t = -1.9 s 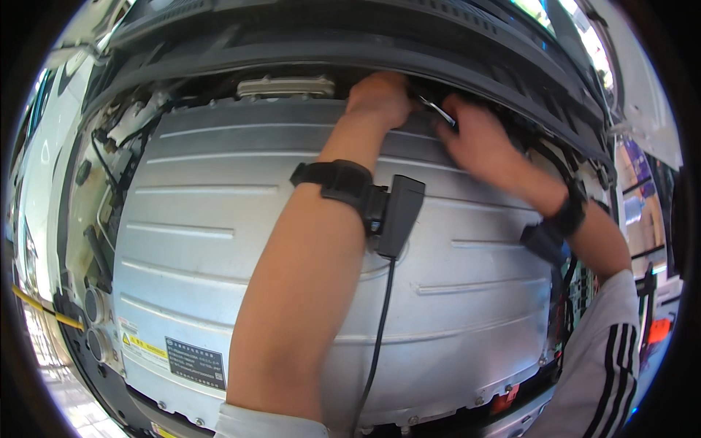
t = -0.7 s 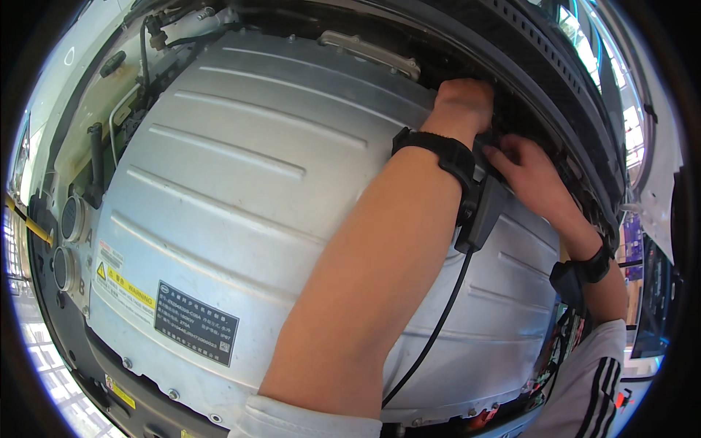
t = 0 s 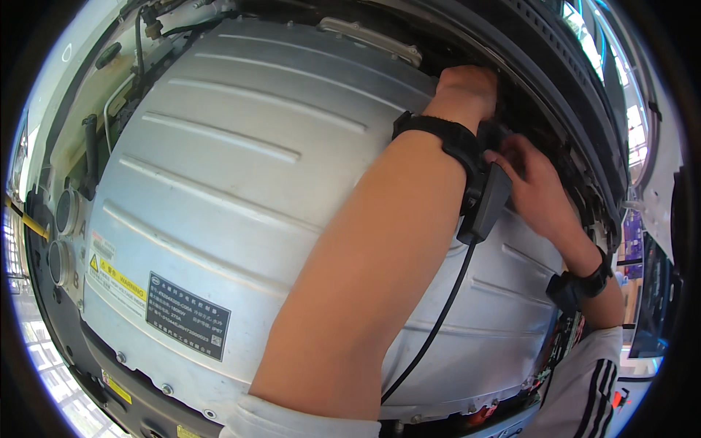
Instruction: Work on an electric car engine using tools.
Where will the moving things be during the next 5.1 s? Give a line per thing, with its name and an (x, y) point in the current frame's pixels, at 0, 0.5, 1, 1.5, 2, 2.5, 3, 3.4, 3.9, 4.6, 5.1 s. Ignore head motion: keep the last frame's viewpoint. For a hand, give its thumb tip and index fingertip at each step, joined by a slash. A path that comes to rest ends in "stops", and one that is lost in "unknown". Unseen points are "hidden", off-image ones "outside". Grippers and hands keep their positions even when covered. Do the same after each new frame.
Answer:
ratchet wrench with black handle: (495, 132) (508, 128) (518, 133) (522, 134) (501, 129) (543, 160) (541, 156) (541, 160) (535, 157) (523, 136) (533, 143)
left hand: (480, 106)/(479, 96) (484, 106)/(478, 94) (497, 111)/(485, 95) (493, 112)/(485, 98) (487, 107)/(482, 89) (508, 109)/(504, 103) (502, 113)/(499, 105) (505, 115)/(501, 107) (506, 121)/(510, 109) (507, 129)/(507, 106) (498, 126)/(502, 110)
right hand: (497, 160)/(503, 149) (508, 145)/(511, 131) (516, 147)/(521, 128) (526, 148)/(528, 128) (500, 148)/(509, 129) (551, 168)/(546, 159) (550, 164)/(545, 156) (544, 169)/(542, 159) (539, 163)/(533, 163) (533, 157)/(540, 154) (541, 161)/(539, 144)

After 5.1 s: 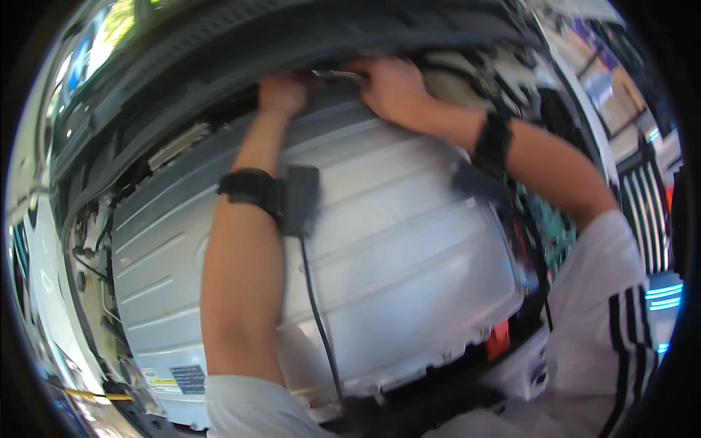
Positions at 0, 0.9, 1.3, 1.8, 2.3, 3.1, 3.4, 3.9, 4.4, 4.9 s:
ratchet wrench with black handle: (350, 74) (366, 80) (354, 85) (358, 81) (362, 71) (353, 73) (355, 81) hidden hidden hidden
left hand: (316, 92)/(310, 77) (333, 85)/(328, 70) (330, 83)/(330, 67) (331, 79)/(330, 63) (329, 76)/(330, 60) (307, 68)/(311, 69) (309, 73)/(314, 75) (314, 69)/(315, 66) (311, 69)/(316, 70) (311, 73)/(316, 76)
right hand: (361, 85)/(349, 72) (370, 82)/(353, 72) (357, 93)/(348, 82) (355, 92)/(352, 82) (372, 74)/(364, 69) (369, 72)/(361, 67) (363, 85)/(362, 79) (370, 83)/(369, 79) (372, 83)/(367, 77) (376, 81)/(368, 74)

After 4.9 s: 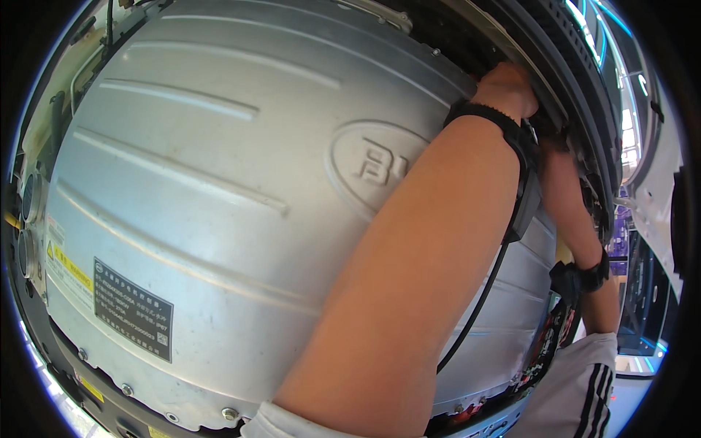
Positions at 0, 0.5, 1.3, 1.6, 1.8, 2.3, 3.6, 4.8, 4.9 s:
ratchet wrench with black handle: hidden (536, 135) (533, 124) (528, 133) (535, 126) (530, 135) (529, 122) (532, 131) (530, 129)
right hand: (542, 152)/(539, 140) (546, 153)/(540, 138) (547, 139)/(541, 124) (533, 155)/(530, 140) (542, 131)/(540, 125) (531, 149)/(531, 143) (541, 135)/(537, 123) (533, 141)/(535, 146) (533, 139)/(535, 144)

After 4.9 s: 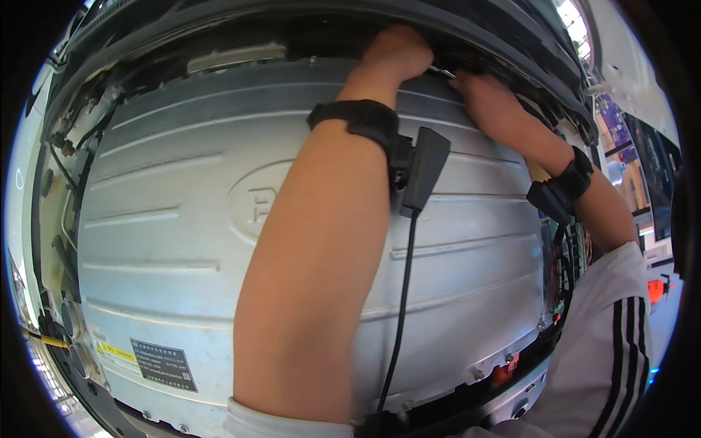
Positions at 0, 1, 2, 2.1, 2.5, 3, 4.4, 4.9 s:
ratchet wrench with black handle: (449, 74) (427, 73) (472, 81) (467, 82) (467, 82) (466, 87) (470, 107) (475, 108)
left hand: (420, 52)/(420, 51) (406, 52)/(407, 53) (388, 43)/(392, 43) (390, 45)/(393, 44) (412, 47)/(414, 47) (461, 65)/(441, 40) (447, 78)/(437, 61) (450, 76)/(442, 58)
right hand: (455, 84)/(461, 86) (442, 80)/(442, 77) (477, 93)/(467, 75) (474, 99)/(468, 76) (472, 102)/(465, 77) (472, 100)/(465, 80) (465, 96)/(469, 86) (465, 83)/(460, 64)

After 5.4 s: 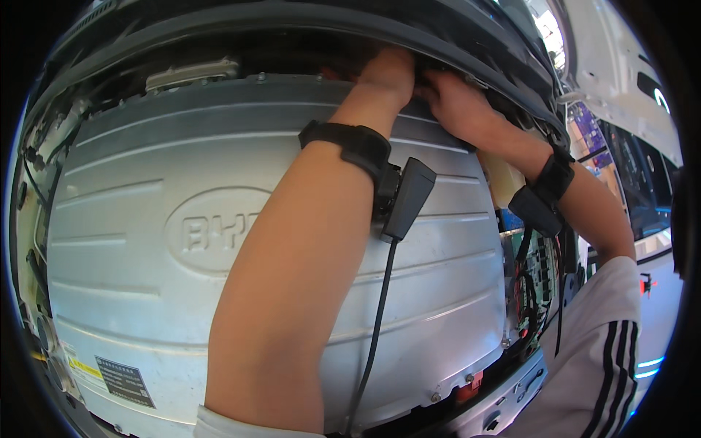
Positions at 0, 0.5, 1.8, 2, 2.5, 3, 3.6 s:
ratchet wrench with black handle: (423, 90) hidden (432, 92) (433, 117) (436, 121) (441, 96) (592, 363)
left hand: (413, 84)/(405, 63) (415, 79)/(412, 71) (418, 84)/(409, 69) (415, 83)/(408, 64) (408, 83)/(402, 67) (402, 84)/(400, 78) (407, 88)/(398, 81)
right hand: (427, 91)/(426, 80) (443, 89)/(433, 72) (435, 90)/(433, 79) (425, 90)/(427, 80) (424, 90)/(427, 76) (453, 112)/(444, 83) (586, 373)/(598, 358)

